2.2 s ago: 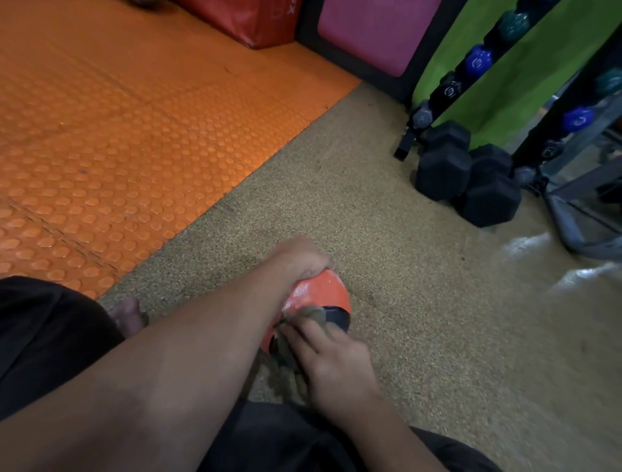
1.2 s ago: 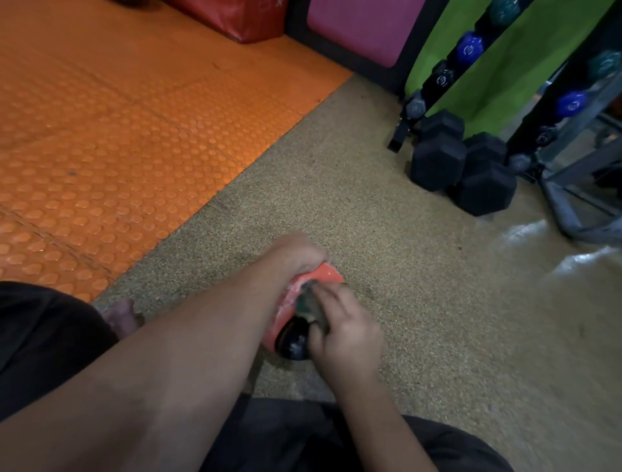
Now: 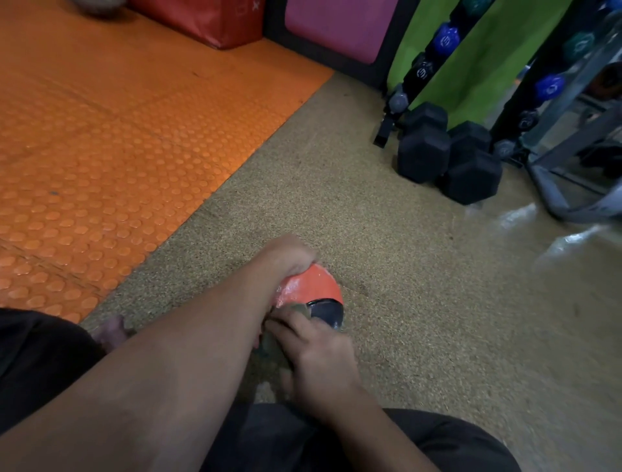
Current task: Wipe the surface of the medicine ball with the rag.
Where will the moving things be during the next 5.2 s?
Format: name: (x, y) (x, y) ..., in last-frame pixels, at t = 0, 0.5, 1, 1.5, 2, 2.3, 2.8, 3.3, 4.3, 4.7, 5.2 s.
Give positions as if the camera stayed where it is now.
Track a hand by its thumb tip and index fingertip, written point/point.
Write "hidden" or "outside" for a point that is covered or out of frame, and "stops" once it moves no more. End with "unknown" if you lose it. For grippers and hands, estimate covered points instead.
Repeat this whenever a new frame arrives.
orange and black medicine ball: (298, 309) (300, 315) (300, 315) (302, 309) (308, 313) (305, 310) (306, 307) (284, 321) stops
olive green rag: (278, 333) (310, 307) (304, 310) (282, 333) (293, 338) (283, 350) (350, 308) (333, 336) (296, 317) (306, 310) (329, 304)
left hand: (315, 258)/(296, 254) (320, 262)/(304, 264) (319, 262)/(302, 261) (318, 261)/(302, 260) (321, 263)/(310, 263) (326, 262)/(311, 264) (289, 237)/(288, 243) (314, 259)/(304, 264) (309, 264)/(297, 268) (311, 265)/(297, 267) (314, 265)/(299, 268)
right hand: (280, 364)/(265, 321) (313, 321)/(308, 286) (311, 327)/(302, 289) (283, 359)/(272, 324) (294, 352)/(285, 323) (282, 381)/(269, 346) (342, 288)/(349, 283) (330, 306)/(326, 304) (302, 331)/(289, 294) (309, 320)/(303, 293) (328, 300)/(325, 282)

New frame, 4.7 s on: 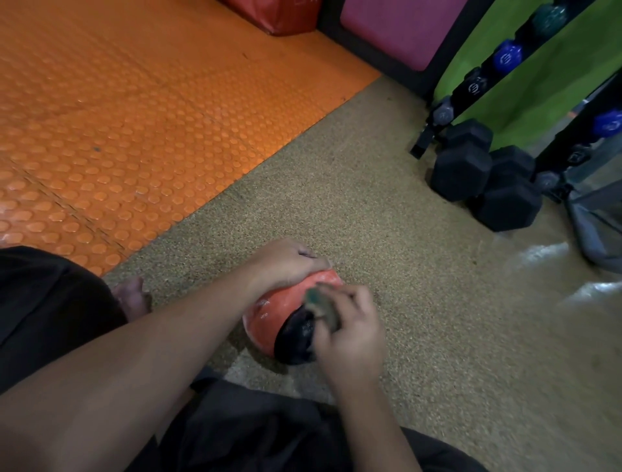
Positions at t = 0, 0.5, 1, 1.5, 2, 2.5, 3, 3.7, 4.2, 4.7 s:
orange and black medicine ball: (294, 315) (296, 316) (295, 317) (295, 316) (299, 317) (313, 315) (314, 308) (296, 301) (294, 306) (288, 307)
olive green rag: (322, 308) (346, 306) (299, 324) (334, 303) (344, 302) (298, 325) (369, 312) (346, 308) (346, 316) (335, 311)
left hand: (333, 263)/(317, 262) (337, 264)/(320, 264) (333, 267)/(318, 265) (333, 264)/(319, 262) (340, 266)/(318, 272) (357, 274)/(325, 270) (303, 225)/(306, 236) (333, 255)/(313, 248) (328, 260)/(315, 250) (315, 263)/(304, 248)
right hand: (323, 318)/(321, 290) (346, 302)/(345, 283) (307, 337)/(299, 303) (338, 312)/(330, 288) (348, 307)/(346, 278) (297, 346)/(291, 317) (366, 294)/(368, 290) (349, 302)/(347, 286) (348, 308)/(345, 295) (334, 308)/(332, 295)

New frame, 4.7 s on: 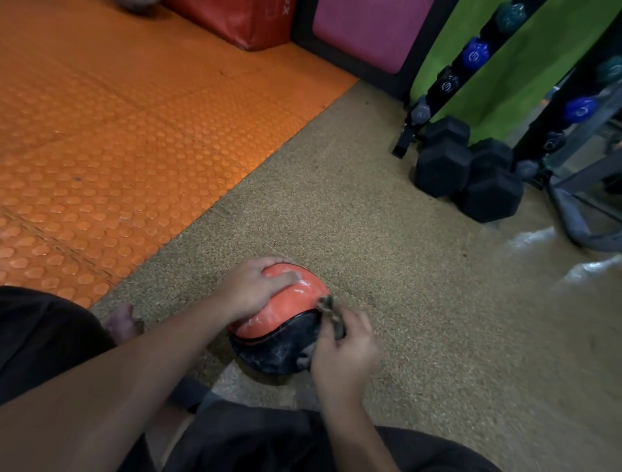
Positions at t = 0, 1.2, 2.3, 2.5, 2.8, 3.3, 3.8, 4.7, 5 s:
orange and black medicine ball: (281, 319) (284, 320) (287, 320) (286, 318) (287, 319) (288, 317) (284, 320) (292, 315) (294, 314)
olive green rag: (328, 319) (321, 319) (317, 323) (295, 333) (280, 342) (264, 349) (325, 322) (351, 327) (347, 329)
left hand: (304, 273)/(293, 259) (304, 273)/(290, 259) (313, 275)/(297, 260) (310, 274)/(294, 260) (311, 275)/(297, 261) (310, 275)/(297, 262) (303, 272)/(292, 258) (290, 247)/(288, 252) (291, 269)/(290, 265)
right hand: (326, 316)/(324, 304) (326, 328)/(320, 302) (317, 337)/(317, 304) (302, 350)/(294, 310) (284, 367)/(279, 323) (261, 378)/(254, 336) (326, 321)/(326, 301) (350, 311)/(351, 307) (346, 306)/(346, 304)

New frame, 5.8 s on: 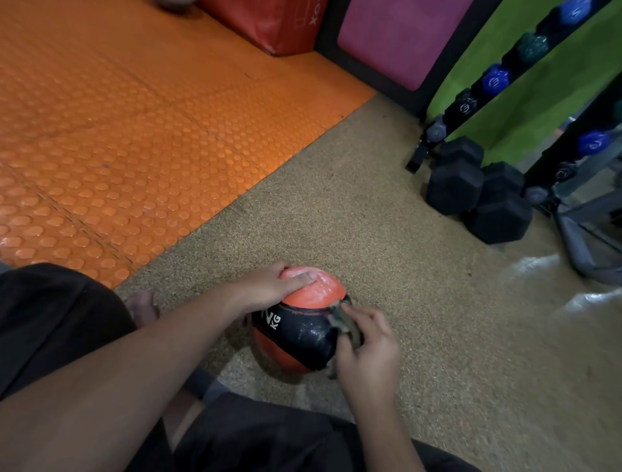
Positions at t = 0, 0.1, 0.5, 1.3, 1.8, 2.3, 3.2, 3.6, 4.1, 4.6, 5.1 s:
orange and black medicine ball: (301, 319) (303, 320) (307, 322) (310, 324) (308, 323) (310, 323) (313, 324) (314, 324) (312, 322) (314, 326) (305, 338)
olive green rag: (344, 326) (355, 322) (349, 320) (355, 322) (322, 332) (321, 332) (354, 323) (348, 318) (396, 335) (376, 330) (361, 324)
left hand: (322, 271)/(298, 266) (322, 278)/(296, 272) (325, 283)/(318, 267) (325, 285)/(318, 267) (324, 285)/(317, 269) (326, 289)/(317, 268) (330, 289)/(320, 269) (329, 287)/(318, 270) (311, 268)/(318, 266) (312, 259)/(313, 280) (327, 275)/(321, 284)
right hand: (346, 330)/(341, 306) (355, 323)/(351, 303) (351, 327)/(349, 304) (353, 325)/(354, 306) (320, 344)/(320, 317) (323, 344)/(318, 314) (351, 328)/(352, 306) (350, 326)/(350, 301) (392, 323)/(391, 320) (373, 314)/(377, 308) (359, 325)/(354, 309)

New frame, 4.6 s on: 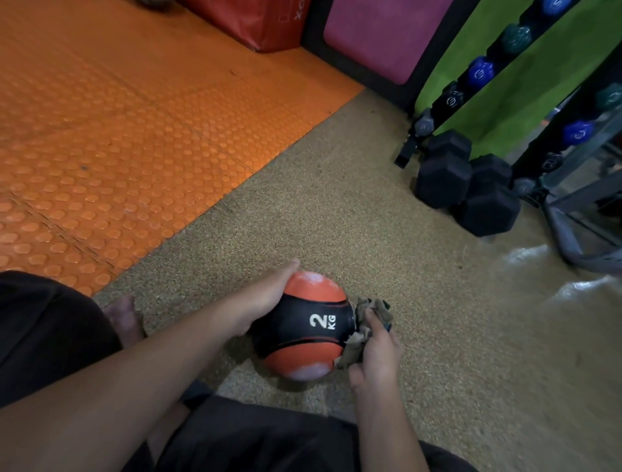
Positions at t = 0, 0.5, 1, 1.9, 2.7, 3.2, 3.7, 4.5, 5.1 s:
orange and black medicine ball: (302, 325) (293, 338) (297, 343) (308, 344) (308, 344) (308, 342) (295, 342) stops
olive green rag: (364, 327) (349, 322) (348, 336) (301, 349) (324, 345) (360, 339) (353, 331) (294, 339) (324, 340)
left hand: (298, 257)/(300, 279) (313, 273)/(308, 282) (315, 289)/(311, 287) (320, 291)/(313, 285) (326, 292)/(321, 285) (313, 277)/(314, 292) (314, 281)/(306, 291) (304, 292)/(297, 289) (306, 289)/(300, 292)
right hand: (362, 311)/(365, 305) (347, 323)/(341, 307) (352, 342)/(346, 320) (299, 364)/(298, 332) (323, 356)/(323, 326) (363, 331)/(362, 322) (349, 320)/(346, 314) (292, 361)/(286, 325) (324, 358)/(323, 327)

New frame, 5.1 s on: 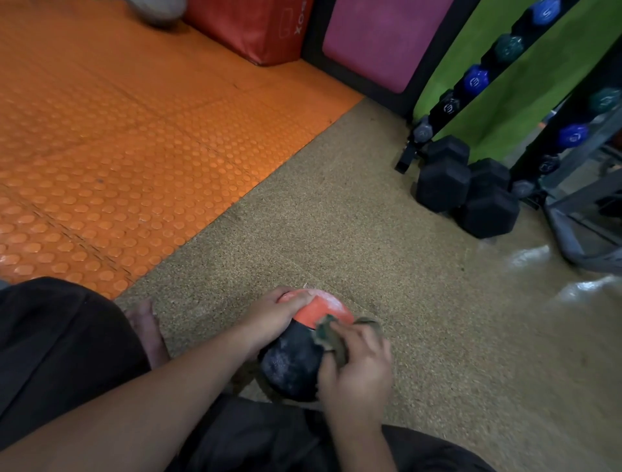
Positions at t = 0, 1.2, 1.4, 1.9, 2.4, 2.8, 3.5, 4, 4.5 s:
orange and black medicine ball: (307, 344) (312, 339) (314, 344) (318, 337) (324, 335) (327, 333) (329, 335) stops
olive green rag: (333, 338) (362, 351) (369, 341) (336, 335) (338, 337) (360, 332) (337, 330) (347, 325) (340, 332)
left hand: (314, 291)/(308, 294) (320, 295)/(307, 297) (321, 302)/(293, 294) (331, 298)/(313, 282) (342, 294)/(321, 283) (353, 297)/(328, 282) (341, 291)/(331, 278) (344, 291)/(336, 277) (347, 289)/(337, 276)
right hand: (334, 354)/(332, 326) (363, 334)/(363, 329) (362, 328)/(362, 320) (329, 346)/(329, 323) (327, 356)/(334, 325) (358, 344)/(364, 321) (343, 344)/(339, 315) (352, 341)/(344, 317) (345, 353)/(342, 321)

